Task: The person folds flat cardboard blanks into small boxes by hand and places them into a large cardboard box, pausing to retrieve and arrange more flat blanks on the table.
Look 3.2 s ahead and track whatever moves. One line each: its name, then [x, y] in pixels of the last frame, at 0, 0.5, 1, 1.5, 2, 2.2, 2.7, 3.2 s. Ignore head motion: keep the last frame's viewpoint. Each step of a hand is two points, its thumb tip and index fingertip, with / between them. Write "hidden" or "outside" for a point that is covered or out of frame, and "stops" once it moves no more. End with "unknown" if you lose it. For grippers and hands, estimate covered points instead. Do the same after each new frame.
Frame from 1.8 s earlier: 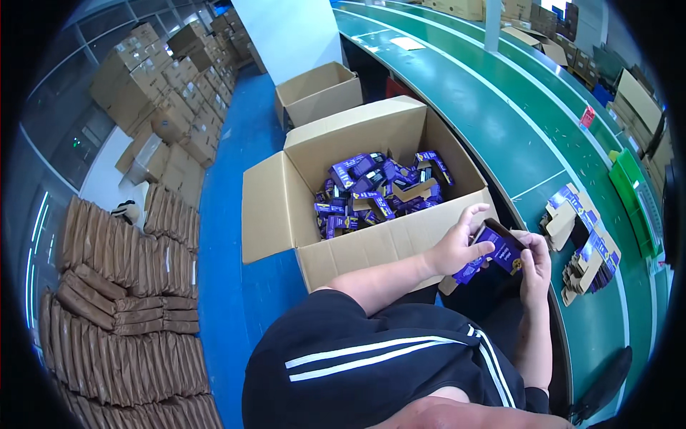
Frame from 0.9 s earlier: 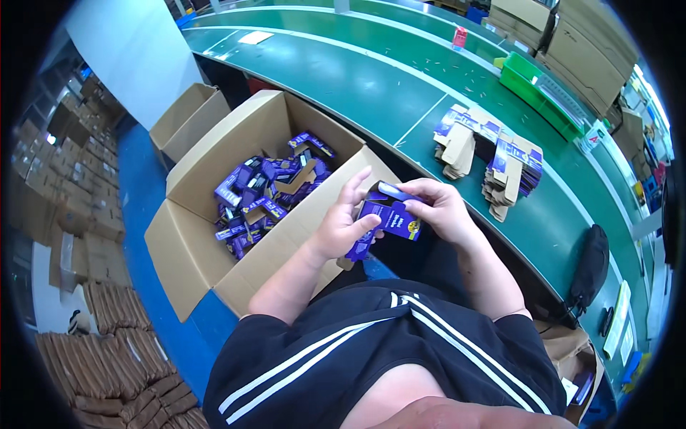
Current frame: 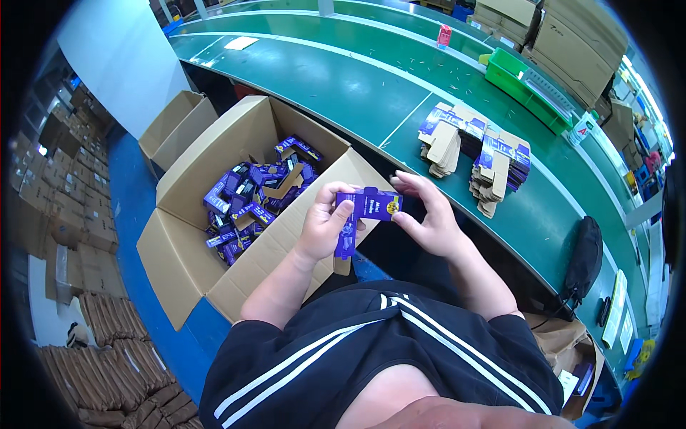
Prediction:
small purple cardboard box: [367, 207] [366, 206] [276, 167] hidden hidden hidden hidden hidden
small purple cardboard box: [499, 157] [499, 157] [498, 154] [472, 147] [359, 196] [359, 204] [367, 213] [366, 218]
left hand: [358, 211]/[358, 198] [370, 219]/[365, 202] [274, 167]/[279, 162] [336, 188]/[345, 169] [367, 199]/[355, 167] [368, 204]/[360, 184] [358, 220]/[340, 180] [354, 214]/[354, 194]
right hand: [398, 214]/[386, 196] [383, 215]/[383, 201] [497, 150]/[501, 140] [486, 157]/[493, 143] [395, 202]/[399, 187] [396, 206]/[394, 192] [384, 193]/[374, 191] [380, 218]/[367, 203]

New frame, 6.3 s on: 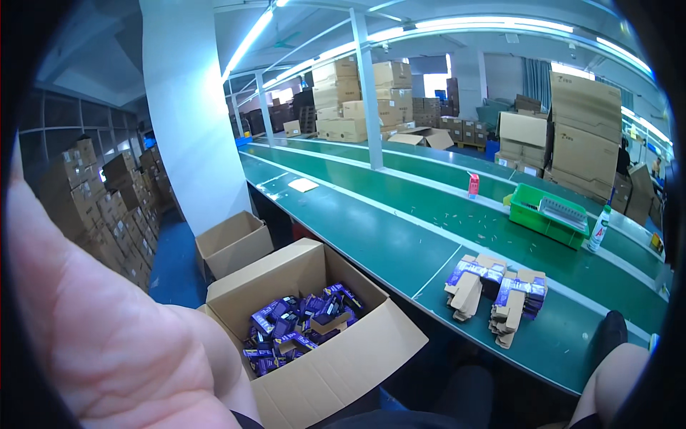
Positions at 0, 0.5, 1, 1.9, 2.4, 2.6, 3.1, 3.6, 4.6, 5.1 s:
small purple cardboard box: [519, 292] [519, 292] [519, 292] [401, 338] [391, 341] [393, 345] [394, 354] [388, 346] [412, 340] hidden
left hand: [111, 193]/[70, 130] [140, 238]/[95, 191] unknown

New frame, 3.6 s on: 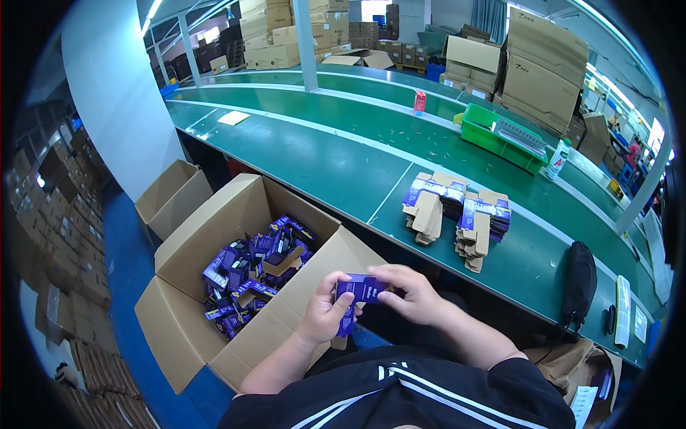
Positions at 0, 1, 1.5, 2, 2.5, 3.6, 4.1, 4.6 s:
small purple cardboard box: [359, 291] [372, 281] hidden hidden hidden hidden hidden hidden
small purple cardboard box: [482, 213] [482, 213] [478, 217] [378, 279] [377, 280] [375, 277] [381, 284] hidden
left hand: [354, 299]/[352, 276] [375, 308]/[375, 288] [269, 265]/[281, 267] [367, 290]/[379, 267] [363, 293]/[341, 254] [377, 293]/[374, 277] [367, 293]/[363, 271] [282, 259]/[291, 258]
right hand: [382, 291]/[374, 280] [389, 291]/[392, 280] [486, 211]/[494, 201] [392, 286]/[397, 266] [394, 287]/[393, 273] [388, 287]/[383, 273] [406, 270]/[403, 261] [490, 212]/[497, 198]

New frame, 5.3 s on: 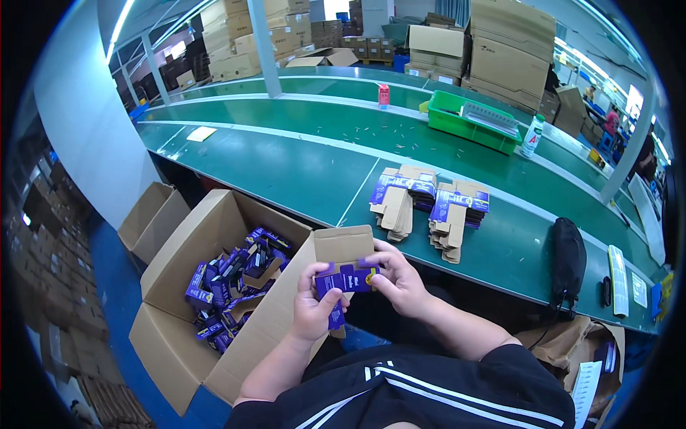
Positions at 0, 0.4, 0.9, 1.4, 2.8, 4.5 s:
small purple cardboard box: [345, 275] [353, 290] [358, 295] [358, 299] [346, 283] hidden
small purple cardboard box: [458, 206] [458, 206] [458, 206] [458, 206] [458, 206] [345, 277]
left hand: [341, 293]/[320, 258] [345, 298]/[322, 260] [350, 304]/[339, 263] [352, 304]/[347, 267] [348, 295]/[340, 279] [343, 287]/[331, 249]
right hand: [373, 277]/[374, 258] [374, 273]/[365, 263] [374, 280]/[358, 273] [379, 289]/[358, 279] [366, 286]/[362, 281] [367, 282]/[365, 261]

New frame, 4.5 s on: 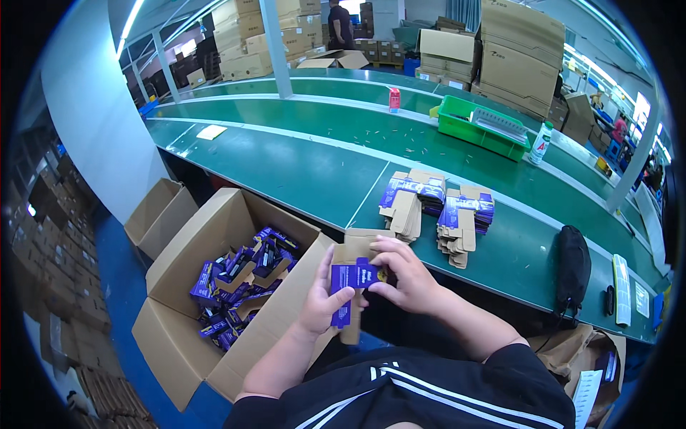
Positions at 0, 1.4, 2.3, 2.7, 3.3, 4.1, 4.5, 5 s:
small purple cardboard box: [354, 279] [346, 291] [354, 289] [356, 288] hidden hidden hidden hidden
small purple cardboard box: [466, 210] [466, 210] [466, 210] [466, 210] [459, 211] [349, 276] [353, 291] [356, 296]
left hand: [350, 289]/[340, 251] [351, 294]/[349, 280] [359, 299]/[354, 283] [361, 303]/[355, 285] [243, 268]/[256, 264] [353, 292]/[331, 256] [351, 297]/[327, 257] [351, 299]/[345, 267]
right hand: [374, 284]/[373, 264] [368, 290]/[360, 277] [372, 294]/[368, 283] [374, 297]/[373, 280] [468, 206]/[474, 191] [379, 276]/[382, 261] [377, 277]/[370, 271] [373, 291]/[360, 283]

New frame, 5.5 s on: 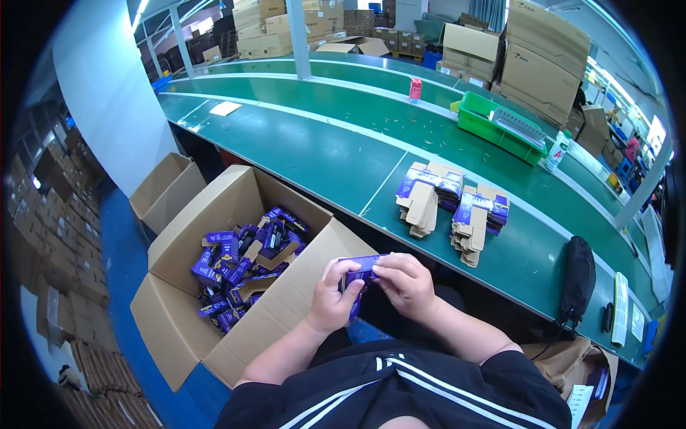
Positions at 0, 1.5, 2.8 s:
small purple cardboard box: [479, 209] [479, 209] [374, 261]
left hand: [362, 283]/[359, 267] [223, 294]/[215, 286] [367, 278]/[355, 246]
right hand: [378, 278]/[375, 267] [401, 266]/[396, 262] [400, 268]/[401, 253]

